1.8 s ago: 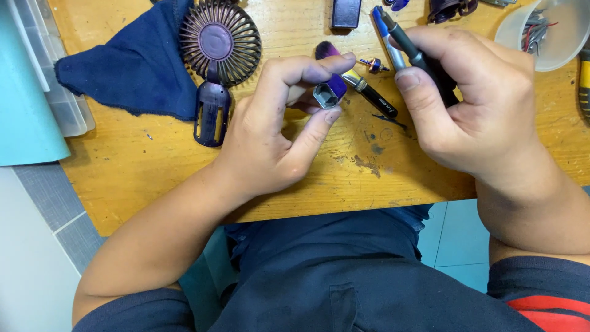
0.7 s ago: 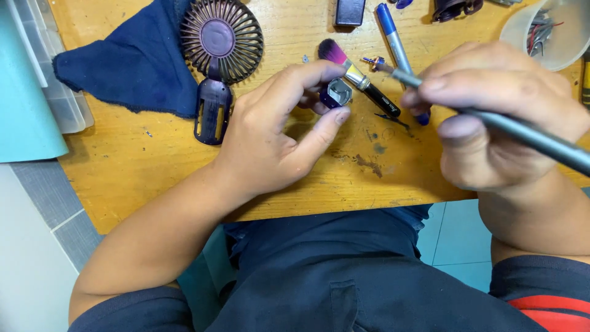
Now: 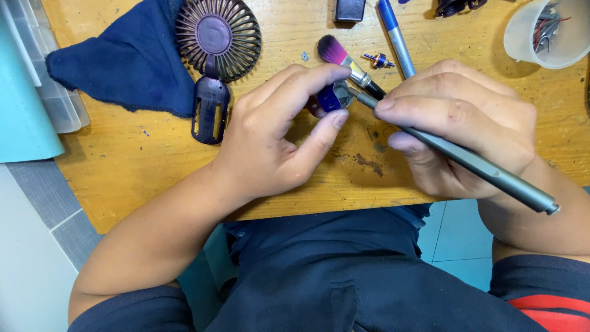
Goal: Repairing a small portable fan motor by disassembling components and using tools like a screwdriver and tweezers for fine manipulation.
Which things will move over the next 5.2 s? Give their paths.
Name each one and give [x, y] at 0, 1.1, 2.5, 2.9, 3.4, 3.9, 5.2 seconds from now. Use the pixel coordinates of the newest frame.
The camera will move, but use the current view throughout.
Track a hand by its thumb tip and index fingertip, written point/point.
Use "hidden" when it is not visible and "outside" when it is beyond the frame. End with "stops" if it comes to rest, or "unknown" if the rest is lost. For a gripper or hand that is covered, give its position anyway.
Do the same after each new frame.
small blue motor housing: [334, 97] [336, 118] [347, 127] [355, 158] [358, 173] [370, 177] [366, 171]
grey precision screwdriver: [458, 155] [487, 149] [533, 151] [362, 97] [363, 120] [366, 137] [351, 134]
translucent plastic cup of bits: [550, 31] [550, 31] [550, 31] [550, 31] [550, 31] [550, 31] outside
brass-coloured screwdriver bit: [352, 91] [356, 114] [431, 75] [391, 11] hidden hidden hidden
left hand: [340, 114]/[345, 71] [336, 129]/[355, 99] [343, 137]/[358, 104] [354, 177]/[363, 149] [365, 190]/[361, 166] [374, 191]/[374, 165] [368, 184]/[370, 157]
right hand: [392, 136]/[380, 110] [399, 138]/[379, 122] [492, 147]/[480, 120] [374, 109]/[365, 63] [420, 60]/[412, 66] unknown

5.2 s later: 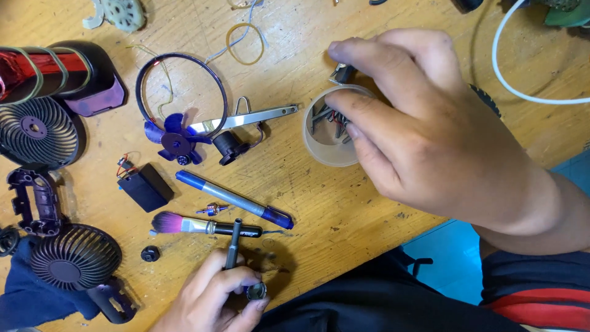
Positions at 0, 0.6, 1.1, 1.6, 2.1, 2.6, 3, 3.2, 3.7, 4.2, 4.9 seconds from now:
translucent plastic cup of bits: [342, 125] [349, 133] [351, 136] [348, 136] [338, 138] [339, 140] [337, 140] [336, 142] [335, 141] [334, 145] [329, 163]
right hand: [353, 113]/[340, 98] [320, 148]/[349, 119] [339, 179]/[363, 122] [344, 155]/[373, 121] [349, 156]/[363, 116] [338, 208]/[348, 106] [329, 182]/[350, 129] [334, 169]/[347, 125] [342, 158]/[348, 133] [330, 181]/[350, 144] [320, 176]/[336, 175]

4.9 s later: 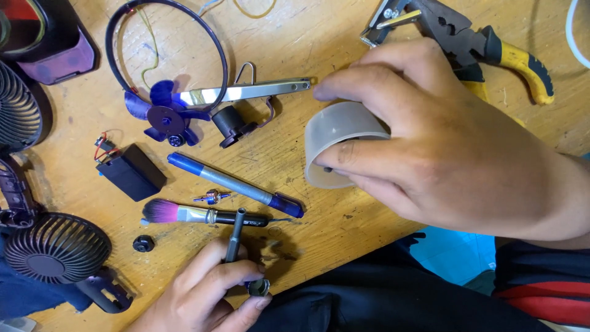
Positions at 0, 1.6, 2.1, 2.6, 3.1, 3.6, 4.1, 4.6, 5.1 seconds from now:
small blue motor housing: [258, 287] [256, 281] [256, 281] [230, 313] [328, 309] [326, 283] [298, 268] [243, 322] outside
grey precision screwdriver: [232, 252] [231, 243] [232, 244] [202, 264] [303, 244] [291, 227] [260, 210] [198, 279] outside
translucent plastic cup of bits: [346, 145] [334, 144] stops
brass-coloured screwdriver bit: [399, 18] hidden hidden hidden hidden hidden [315, 231] [256, 294] hidden
dark steel screwdriver bit: hidden hidden hidden hidden [364, 179] [357, 174] [378, 122] [275, 190] [152, 271]
left hand: [264, 299]/[256, 269] [259, 294]/[256, 265] [259, 296]/[256, 267] [242, 325]/[237, 294] outside/[337, 288] [343, 301]/[334, 267] [311, 288]/[303, 248] outside/[246, 306] outside

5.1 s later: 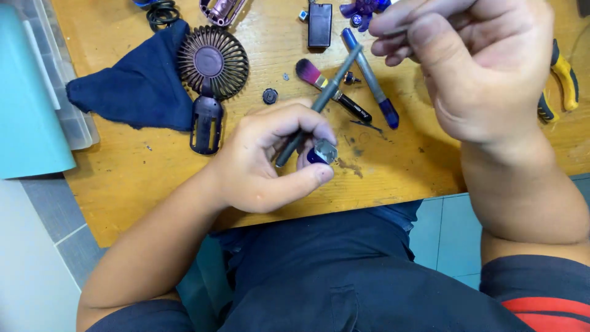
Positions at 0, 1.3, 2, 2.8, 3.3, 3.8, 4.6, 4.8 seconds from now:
small blue motor housing: [322, 153] [334, 154] [318, 126] [318, 131] [313, 124] [315, 126] [306, 116] [328, 146]
grey precision screwdriver: [319, 105] [326, 112] [450, 137] [412, 171] [376, 187] [396, 174] [445, 111] [419, 96]
dark steel screwdriver bit: [392, 33] [357, 49] [362, 80] [320, 123] [318, 119] [320, 121] [422, 22] [361, 38]
left hand: [329, 168]/[331, 142] [341, 166]/[341, 145] [331, 140]/[320, 109] [328, 142]/[312, 116] [318, 132]/[311, 114] [318, 132]/[313, 123] [320, 128]/[305, 107] [328, 148]/[329, 127]
right hand: [408, 22]/[397, 37] [350, 94]/[338, 74] [407, 123]/[393, 98] [350, 162]/[354, 137] [324, 160]/[339, 144] [334, 149]/[342, 139] [421, 100]/[409, 86] [390, 91]/[379, 78]

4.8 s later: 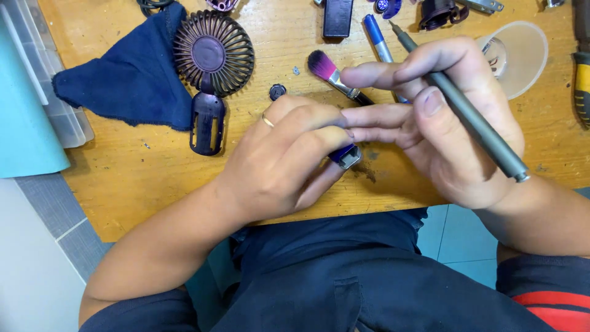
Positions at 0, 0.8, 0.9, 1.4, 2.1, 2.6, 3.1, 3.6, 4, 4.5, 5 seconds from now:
small blue motor housing: [345, 155] [346, 134] [343, 129] [353, 150] [325, 117] [330, 117] [331, 119] [332, 115] [330, 119] [336, 128] [337, 130]
grey precision screwdriver: [463, 106] [440, 139] [439, 139] [428, 144] [485, 113] [461, 149] [469, 177] [426, 191] [443, 181] [483, 158] [482, 161]
dark steel screwdriver bit: [395, 28] [413, 26] [415, 24] [414, 32] [429, 8] [384, 64] [350, 118] [341, 111] [342, 115] [349, 120] [352, 123]
left hand: [344, 157]/[348, 134] [356, 147]/[350, 119] [355, 148]/[348, 119] [363, 163]/[358, 139] [341, 135]/[332, 103] [336, 137]/[347, 90] [338, 137]/[349, 90] [344, 134]/[348, 92] [338, 133]/[345, 94] [340, 141]/[350, 105] [340, 143]/[352, 108]
right hand: [427, 98]/[413, 78] [402, 141]/[390, 95] [396, 146]/[388, 96] [387, 156]/[381, 105] [434, 122]/[420, 68] [420, 145]/[418, 105] [391, 163]/[387, 131] [366, 167]/[364, 135] [368, 158]/[368, 131] [388, 146]/[376, 125] [394, 150]/[381, 130]

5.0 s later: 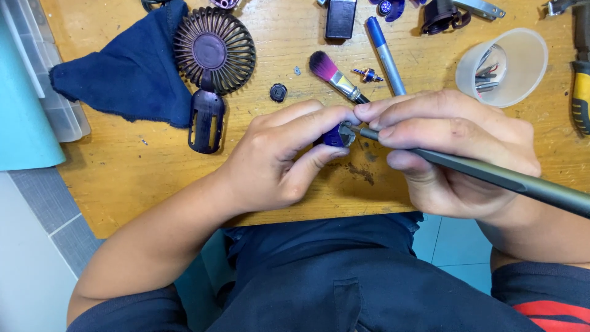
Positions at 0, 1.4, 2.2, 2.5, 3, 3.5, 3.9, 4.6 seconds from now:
grey precision screwdriver: [484, 172] [422, 216] [402, 235] [400, 228] [400, 213] [449, 194] [450, 191] [417, 231]
dark steel screwdriver bit: [355, 129] [349, 134] [343, 145] [343, 139] [348, 131] [347, 134] [347, 130] [348, 140]
left hand: [341, 148]/[355, 114] [346, 145]/[356, 113] [351, 148]/[342, 131] [351, 146]/[343, 130] [351, 140]/[342, 127] [360, 147]/[346, 126] [361, 149]/[348, 126] [357, 151]/[346, 130]
right hand: [397, 158]/[384, 137] [364, 181]/[361, 158] [352, 189]/[356, 173] [354, 187]/[355, 166] [356, 167]/[358, 152] [375, 165]/[369, 146] [374, 166]/[369, 143] [367, 193]/[364, 167]

